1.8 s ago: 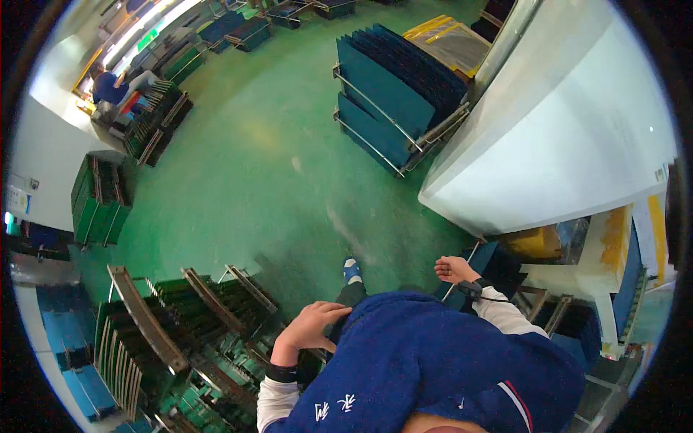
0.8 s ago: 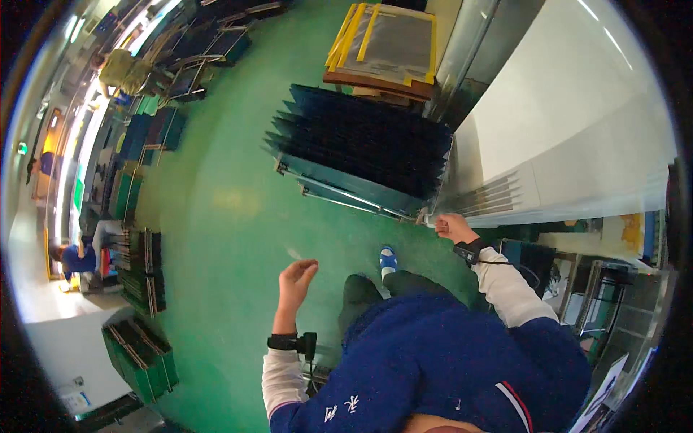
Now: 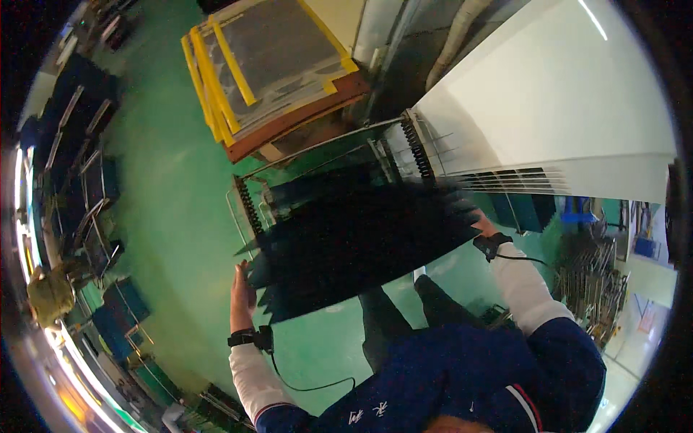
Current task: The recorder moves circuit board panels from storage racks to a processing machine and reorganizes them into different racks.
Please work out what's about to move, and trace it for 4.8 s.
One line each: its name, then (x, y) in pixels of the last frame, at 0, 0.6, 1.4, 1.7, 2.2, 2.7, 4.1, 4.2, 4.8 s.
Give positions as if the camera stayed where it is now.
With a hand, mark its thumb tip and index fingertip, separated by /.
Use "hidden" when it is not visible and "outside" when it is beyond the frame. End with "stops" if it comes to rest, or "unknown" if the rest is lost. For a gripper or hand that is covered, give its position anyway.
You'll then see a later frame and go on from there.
metal rack of dark blue panels: (352, 227) (357, 232) (429, 290) (501, 295) (540, 284) (564, 228) (581, 269) (580, 268) (568, 248)
left hand: (235, 267)/(246, 261) (246, 267)/(257, 261) (308, 320)/(318, 312) (448, 290)/(447, 282) (543, 217)/(537, 223) (566, 163)/(563, 164) (587, 227)/(584, 228) (585, 227)/(583, 228) (568, 213)/(567, 212)
right hand: (466, 226)/(463, 210) (463, 233)/(457, 217) (500, 297)/(497, 290) (524, 327)/(523, 321) (521, 352)/(519, 349) (544, 308)/(541, 305) (555, 324)/(552, 322) (554, 324)/(551, 322) (544, 304)/(542, 302)

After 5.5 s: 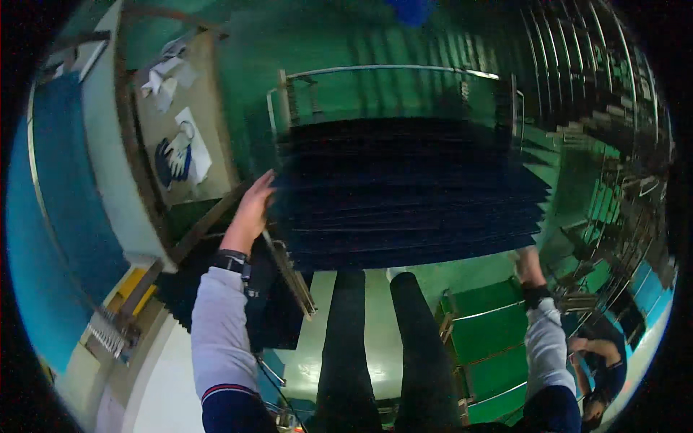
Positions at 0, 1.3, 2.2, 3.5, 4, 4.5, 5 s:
metal rack of dark blue panels: (401, 179) (421, 95) stops
dark blue circuit board panel: hidden hidden hidden (234, 371) (234, 371) (244, 376) (236, 403)
left hand: (269, 189)/(270, 176) (322, 385)/(325, 381) (320, 399)/(323, 393) (275, 392)/(277, 388) (294, 395)/(295, 391) stops
right hand: (518, 248)/(513, 240) (441, 301)/(440, 297) (274, 400)/(277, 394) (233, 380)/(227, 379) (237, 377)/(232, 377) (236, 373)/(236, 371) (229, 402)/(228, 401)

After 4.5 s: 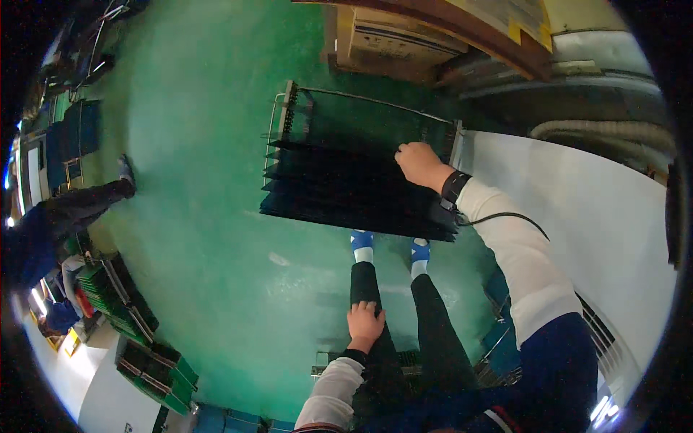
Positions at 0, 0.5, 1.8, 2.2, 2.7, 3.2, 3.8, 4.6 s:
dark blue circuit board panel: (357, 149) (354, 150) (533, 398) (584, 353) (587, 312) (577, 290) stops
left hand: (382, 312)/(374, 305) (370, 306)/(362, 298) (465, 340)/(458, 333) (494, 322)/(490, 317) (524, 318)/(520, 313) (497, 345)/(493, 342) (513, 342)/(508, 341) (560, 299)/(559, 295)
right hand: (405, 160)/(407, 160) (439, 187)/(441, 183) (518, 416)/(519, 414) (558, 384)/(556, 385) (567, 344)/(567, 345) (566, 314)/(565, 314) (572, 312)/(572, 313) (572, 305)/(571, 305)

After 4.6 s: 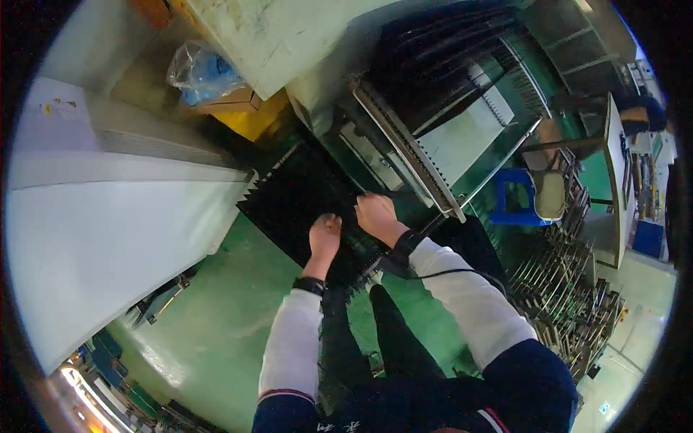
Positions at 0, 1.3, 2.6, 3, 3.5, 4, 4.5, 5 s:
dark blue circuit board panel: (338, 179) (348, 190) (337, 205) (343, 207) (327, 193) (340, 187) (352, 196) (380, 192)
left hand: (338, 221)/(333, 218) (333, 212)/(327, 216) (337, 213)/(333, 215) (338, 216)/(333, 217) (335, 214)/(332, 213) (337, 214)/(333, 210) (335, 211)/(332, 216) (352, 207)/(348, 209)
right hand: (357, 209)/(363, 208) (390, 232)/(394, 229) (367, 240)/(370, 237) (371, 246)/(371, 243) (366, 237)/(356, 209) (363, 234)/(365, 229) (368, 219)/(375, 218) (433, 249)/(436, 242)

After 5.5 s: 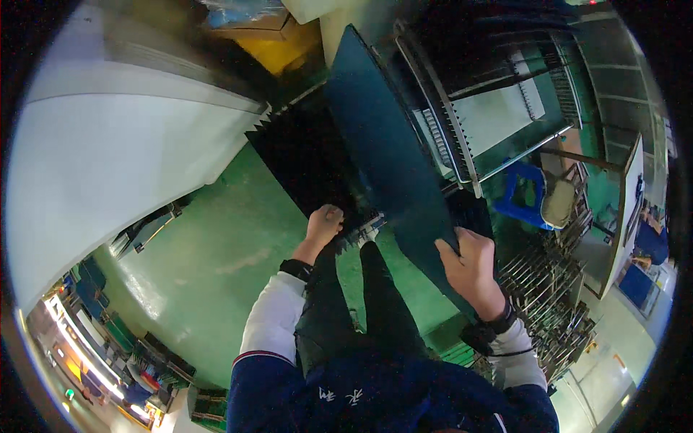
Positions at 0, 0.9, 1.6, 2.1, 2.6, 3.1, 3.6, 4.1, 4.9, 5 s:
dark blue circuit board panel: (392, 162) (363, 164) (385, 177) (413, 209) (432, 295) (507, 352) (512, 360) (466, 348) (390, 336) (402, 308)
left hand: (340, 211)/(340, 214) (328, 239)/(329, 239) (356, 187)/(357, 184) (396, 253)/(385, 221) (409, 309)/(387, 257) (381, 314)/(372, 275) (436, 348)/(451, 304) (346, 361)/(357, 353) (337, 378)/(339, 372) (332, 385)/(332, 381)
right hand: (443, 243)/(450, 243) (400, 181)/(417, 181) (426, 218)/(438, 212) (460, 292)/(465, 285) (464, 348)/(468, 345) (498, 395)/(506, 390) (516, 399)/(525, 390) (525, 351)/(527, 348) (374, 385)/(376, 378) (355, 385)/(358, 379)

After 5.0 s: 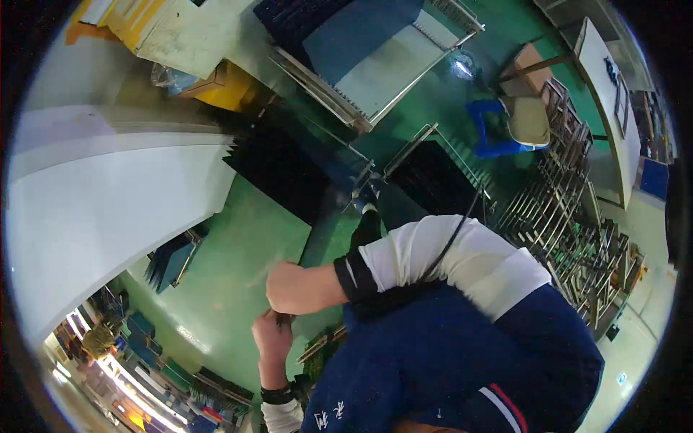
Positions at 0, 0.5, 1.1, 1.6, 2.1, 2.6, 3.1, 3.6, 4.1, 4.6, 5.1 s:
dark blue circuit board panel: (325, 233) (278, 225) (268, 184) (265, 165) (263, 156) (277, 167) (289, 158) (282, 142) (279, 148) stops
blue circuit board panel: (363, 35) (363, 35) (363, 35) (365, 9) (362, 31) (355, 25) outside hidden outside outside outside
left hand: (286, 314)/(286, 311) (273, 306)/(269, 315) (264, 221)/(256, 224) (271, 196)/(266, 207) (274, 181)/(274, 182) (284, 183)/(283, 183) (278, 167)/(277, 168) (282, 172)/(284, 174) (289, 190)/(286, 196) (290, 196)/(285, 206) (295, 199)/(290, 209)
right hand: (292, 303)/(294, 297) (261, 288)/(260, 283) (374, 7)/outside (377, 6)/outside (378, 3)/outside outside unknown

